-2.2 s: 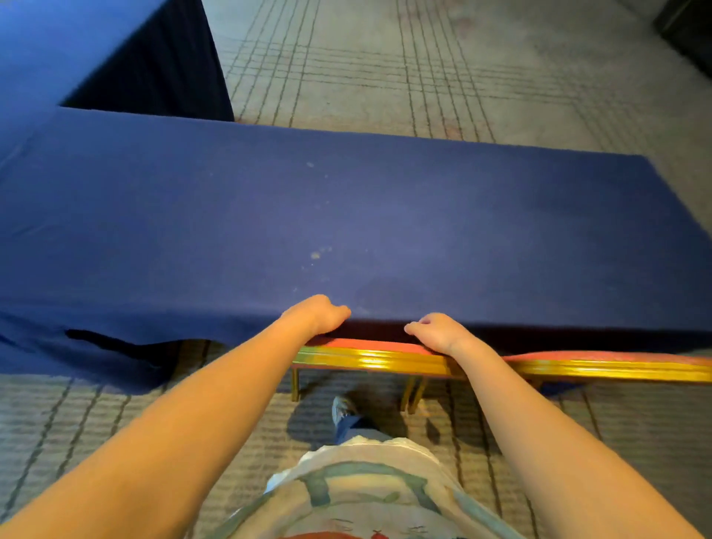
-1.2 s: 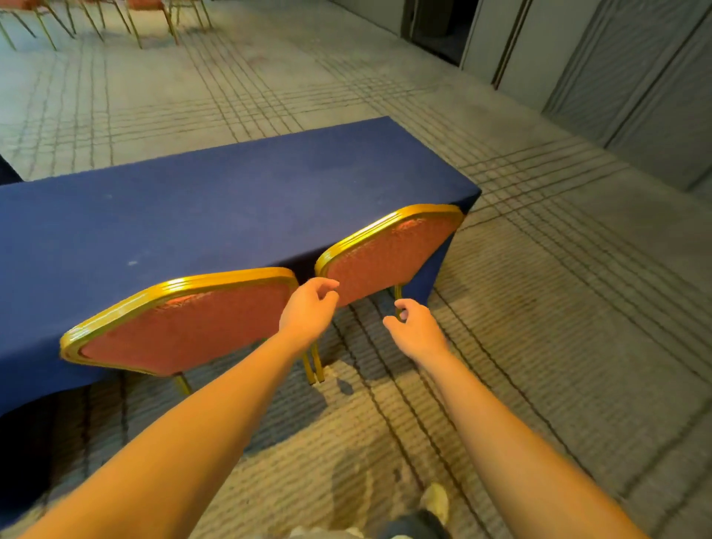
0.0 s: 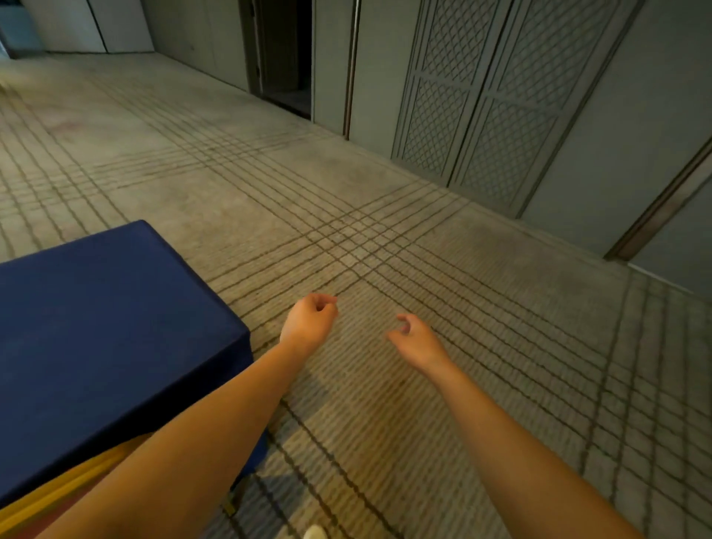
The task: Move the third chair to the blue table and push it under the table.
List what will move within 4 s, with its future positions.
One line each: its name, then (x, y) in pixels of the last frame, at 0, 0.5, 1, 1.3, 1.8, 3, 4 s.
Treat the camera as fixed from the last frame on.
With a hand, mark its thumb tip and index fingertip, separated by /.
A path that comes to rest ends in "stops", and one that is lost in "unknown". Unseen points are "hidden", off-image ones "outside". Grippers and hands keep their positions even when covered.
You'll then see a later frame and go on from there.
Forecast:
left hand: (332, 307)/(336, 303) (325, 217)/(322, 219) (282, 152)/(281, 154) (215, 116)/(213, 119) (135, 81)/(136, 84) (17, 38)/(19, 41) outside
right hand: (387, 334)/(396, 320) (365, 227)/(371, 222) (314, 150)/(315, 149) (250, 115)/(252, 114) (167, 77)/(170, 77) (46, 38)/(50, 40) outside

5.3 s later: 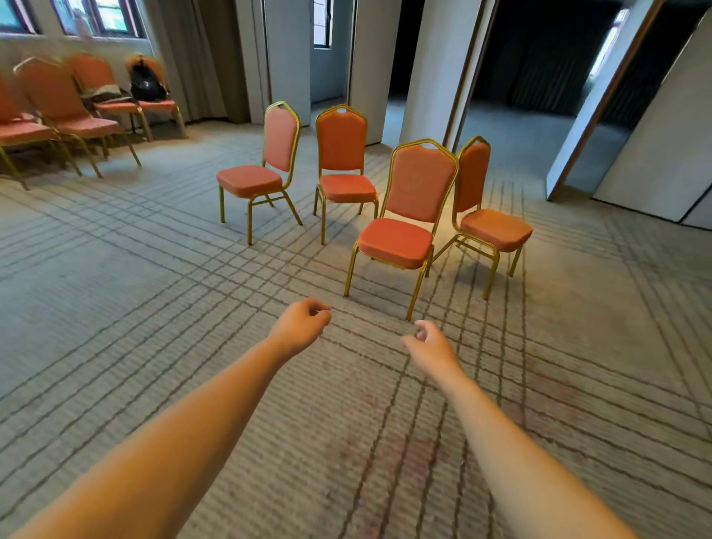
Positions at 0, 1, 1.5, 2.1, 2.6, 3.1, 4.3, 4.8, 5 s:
left hand: (328, 311)/(330, 312) (349, 175)/(350, 177) (372, 165)/(372, 169) (400, 174)/(396, 175) (405, 196)/(407, 199) (406, 216)/(407, 220) (416, 221)/(408, 233) stops
right hand: (401, 331)/(415, 320) (378, 188)/(388, 192) (389, 181)/(399, 186) (407, 187)/(414, 196) (404, 206)/(406, 215) (392, 230)/(394, 239) (397, 247)/(389, 256) stops

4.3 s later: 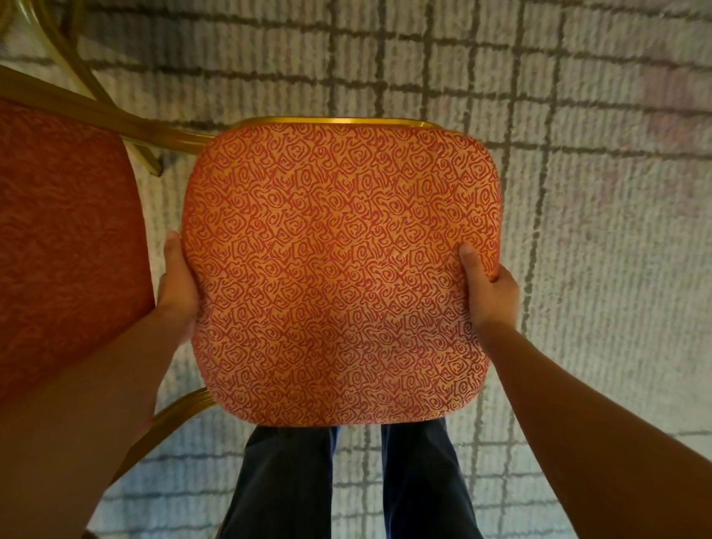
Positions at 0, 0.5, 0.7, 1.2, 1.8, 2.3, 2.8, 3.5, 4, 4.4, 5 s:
orange padded banquet chair with gold frame: (328, 272) (331, 272) (348, 276) (531, 311) outside outside outside hidden outside hidden hidden
left hand: (166, 225)/(213, 244) (177, 232)/(224, 238) (188, 234)/(236, 241) (240, 197)/(319, 230) unknown
right hand: (465, 245)/(468, 259) (465, 250)/(466, 266) (496, 247)/(490, 264) outside unknown

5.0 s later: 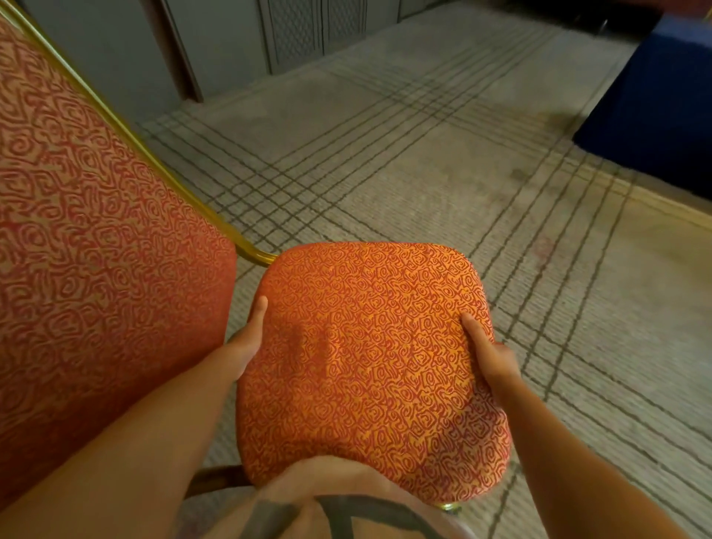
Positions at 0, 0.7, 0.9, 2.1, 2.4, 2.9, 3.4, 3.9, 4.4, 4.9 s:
orange padded banquet chair with gold frame: (356, 361) (382, 187) (382, 148) (466, 71) (477, 51) (487, 28) (504, 17) (520, 13) outside outside
left hand: (263, 294)/(279, 332) (333, 129)/(335, 170) (340, 94)/(346, 130) (440, 32)/(433, 68) (453, 18)/(447, 51) (462, 4)/(456, 38) outside/(471, 26) outside/(492, 16) outside outside
right hand: (468, 309)/(467, 342) (460, 155)/(462, 195) (456, 122)/(456, 157) (522, 50)/(519, 80) (527, 26)/(523, 61) (532, 1)/(528, 27) outside/(542, 13) outside/(557, 18) outside outside

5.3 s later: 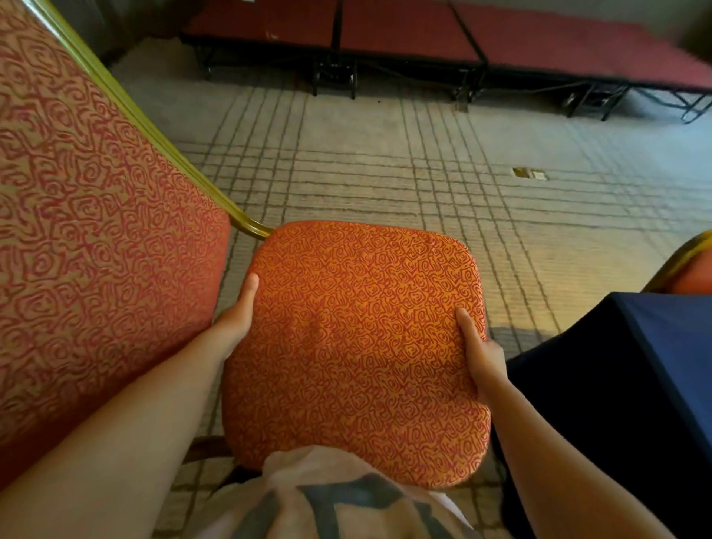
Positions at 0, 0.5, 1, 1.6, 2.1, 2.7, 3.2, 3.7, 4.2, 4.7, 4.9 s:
orange padded banquet chair with gold frame: (343, 347) (374, 233) (449, 198) (535, 160) (586, 162) (710, 158) outside outside outside outside outside
left hand: (253, 268)/(266, 308) (316, 157)/(313, 201) (398, 145)/(388, 181) (517, 99)/(495, 138) (570, 110)/(545, 143) outside/(677, 133) outside outside outside outside outside
right hand: (459, 309)/(456, 337) (464, 194)/(463, 232) (539, 158)/(531, 182) (627, 132)/(609, 171) (682, 136)/(660, 160) outside outside outside outside outside outside

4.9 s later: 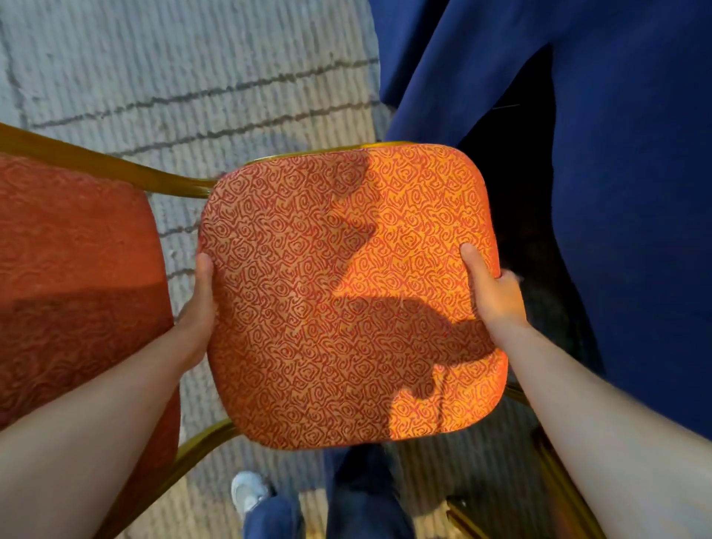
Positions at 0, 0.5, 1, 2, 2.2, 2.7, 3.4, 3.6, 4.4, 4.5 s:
orange padded banquet chair with gold frame: (336, 296) (342, 290) (321, 297) (321, 297) (321, 297) (321, 297) (321, 297) (321, 297) (283, 304) (282, 301)
left hand: (199, 250)/(230, 268) (212, 245)/(236, 275) (248, 286)/(237, 294) unknown
right hand: (466, 247)/(474, 268) (466, 244)/(474, 265) (409, 312)/(448, 294) unknown

